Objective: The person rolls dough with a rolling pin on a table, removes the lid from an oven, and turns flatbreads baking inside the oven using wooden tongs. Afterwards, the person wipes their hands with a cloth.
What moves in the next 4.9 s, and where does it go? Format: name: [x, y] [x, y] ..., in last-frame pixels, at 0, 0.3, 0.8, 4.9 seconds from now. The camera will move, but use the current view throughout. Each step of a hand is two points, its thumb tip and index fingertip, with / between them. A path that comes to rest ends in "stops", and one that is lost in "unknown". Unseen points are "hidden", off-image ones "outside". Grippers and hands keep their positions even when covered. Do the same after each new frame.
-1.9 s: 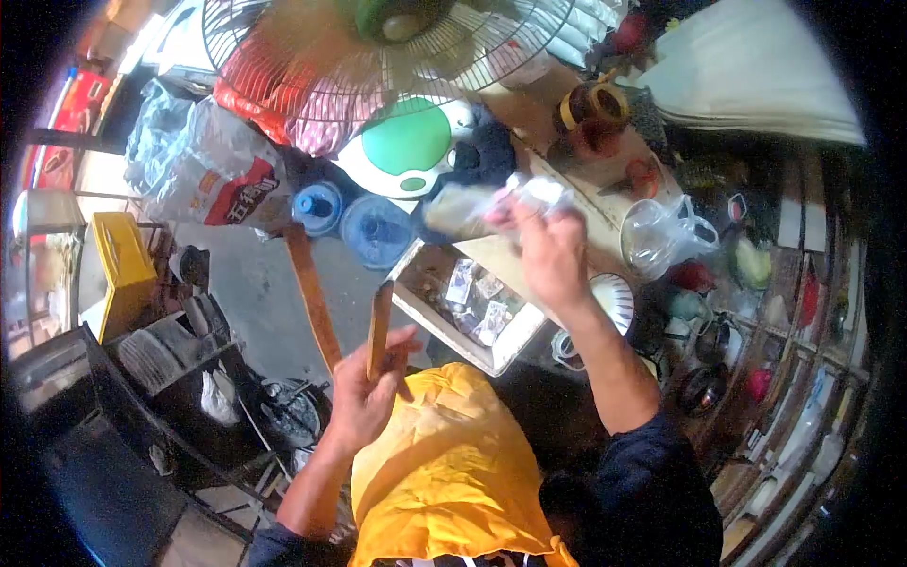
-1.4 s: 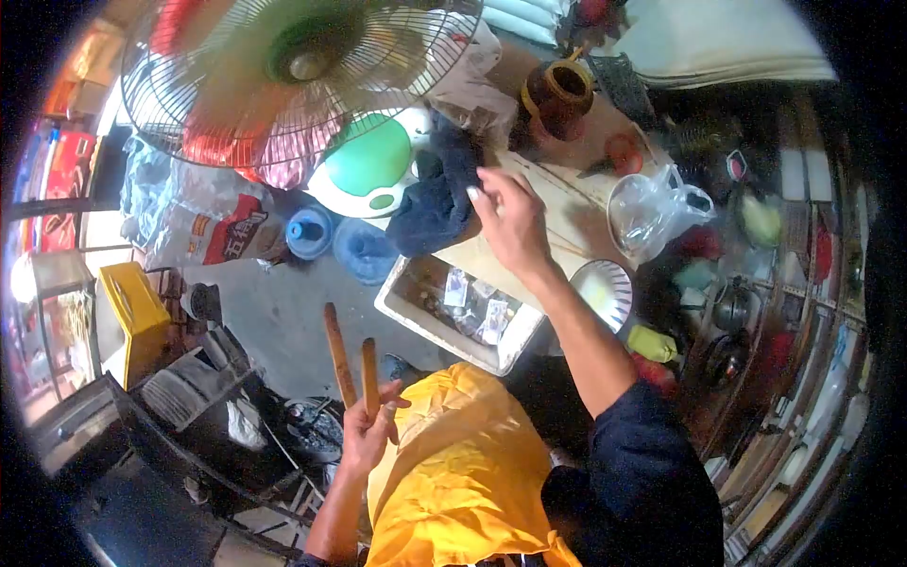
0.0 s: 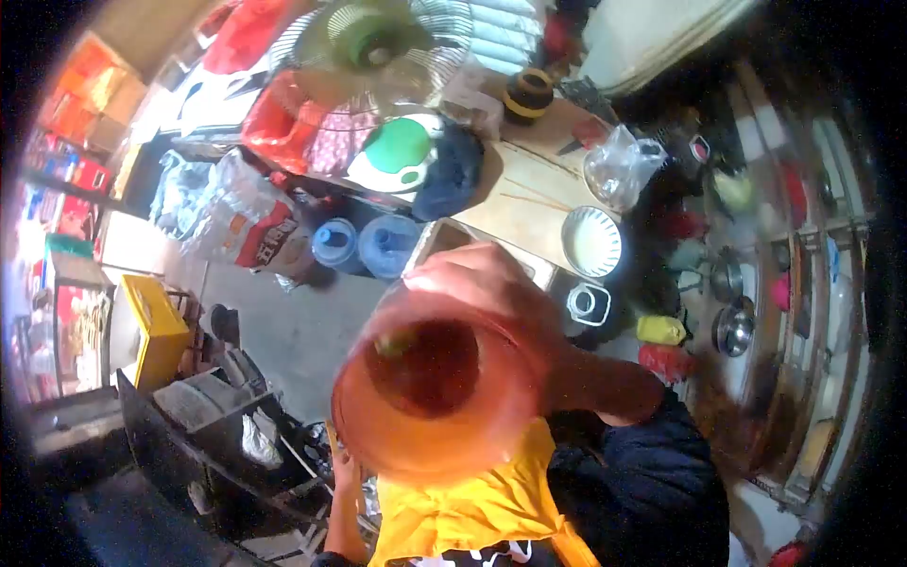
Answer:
wooden tongs: [336, 442] [335, 465] [335, 466] [344, 451]
reddish-brown plastic cup: [437, 380] outside hidden hidden
left hand: [356, 448]/[358, 449] [349, 469]/[352, 471] [348, 471]/[351, 473] [354, 459]/[356, 458]
right hand: [426, 396]/[418, 278] [365, 510]/[355, 502] unknown

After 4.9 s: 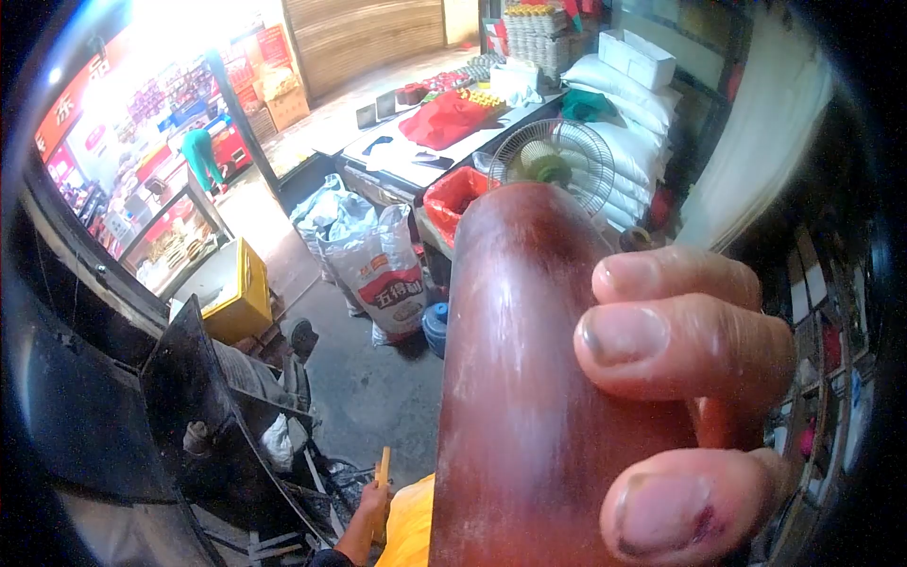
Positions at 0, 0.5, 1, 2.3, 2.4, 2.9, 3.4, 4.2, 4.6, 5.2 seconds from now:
wooden tongs: [383, 475] [382, 472] [383, 477] [462, 423] [461, 422] [473, 400] [445, 333] [386, 419] [377, 320] [397, 323]
reddish-brown plastic cup: hidden hidden [540, 383] [629, 289] [632, 291] [632, 291] [632, 291] [632, 291] hidden hidden
left hand: [388, 485]/[389, 486] [387, 484]/[388, 486] [390, 488]/[390, 491] [465, 433]/[467, 436] [465, 433]/[466, 436] [476, 409]/[479, 412] [456, 344]/[459, 336] [374, 486]/[384, 461] [217, 340]/[254, 289] [146, 207]/[128, 194]

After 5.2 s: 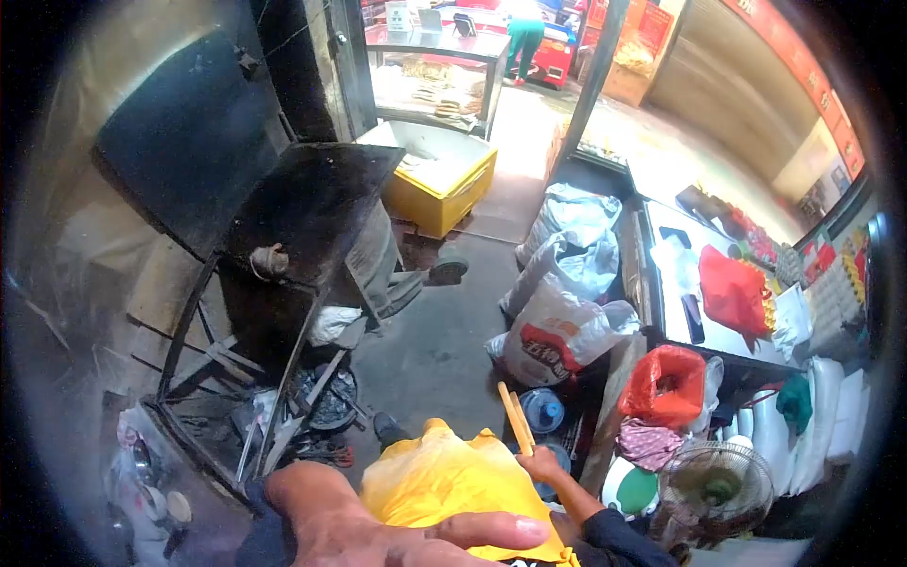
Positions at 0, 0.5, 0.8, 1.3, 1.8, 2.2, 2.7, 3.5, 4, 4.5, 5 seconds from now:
wooden tongs: [516, 421] [531, 431] [530, 404] [520, 413] [526, 430] [530, 437] [528, 437] [533, 448] [532, 420] [536, 434] [530, 424]
right hand: [515, 457]/[528, 455] [528, 464]/[544, 465] [531, 463]/[542, 465] [526, 470]/[541, 470] [521, 467]/[539, 466] [526, 474]/[535, 472] [524, 470]/[541, 470] [528, 481]/[541, 480] [527, 452]/[539, 453] [531, 461]/[540, 467] [527, 459]/[538, 459]

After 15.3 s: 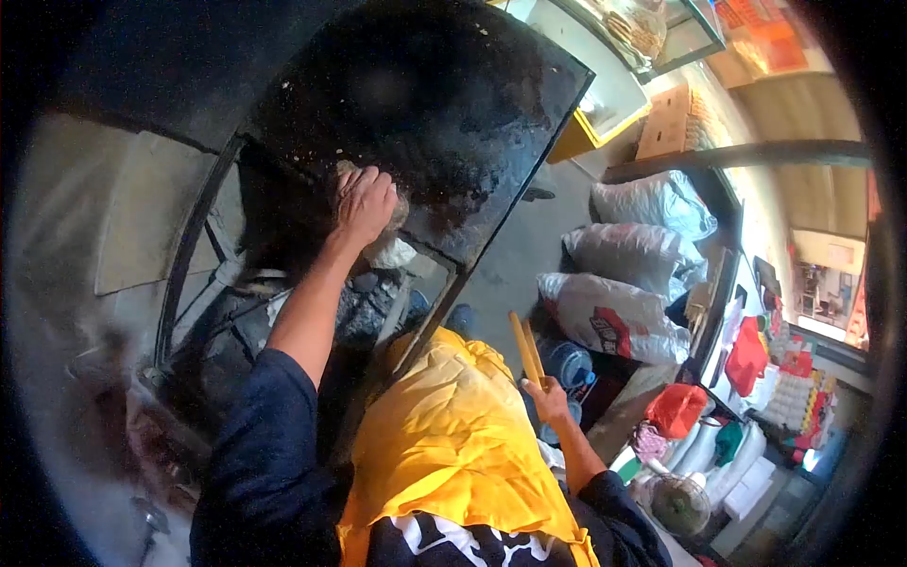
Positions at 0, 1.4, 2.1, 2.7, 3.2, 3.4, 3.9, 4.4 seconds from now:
wooden tongs: [527, 353] [523, 205] [548, 81] [450, 31] [463, 48] [457, 36] [492, 33] [497, 49]
black metal oven lid: [418, 125] [300, 303] [279, 296] stops
small grey rag: [371, 198] [248, 419] hidden hidden hidden hidden hidden hidden
left hand: [393, 185]/[385, 185] [243, 456]/[242, 456] [475, 398]/[464, 392] [503, 371]/[506, 365] [497, 356]/[490, 354] [490, 365]/[480, 362] [466, 347]/[466, 344] [458, 347]/[458, 346]
right hand: [529, 382]/[542, 381] [537, 263]/[548, 227] [571, 93]/[566, 81] [467, 36]/[471, 26] [481, 50]/[478, 59] [457, 30]/[451, 40] [513, 45]/[511, 35] [515, 59]/[524, 46]

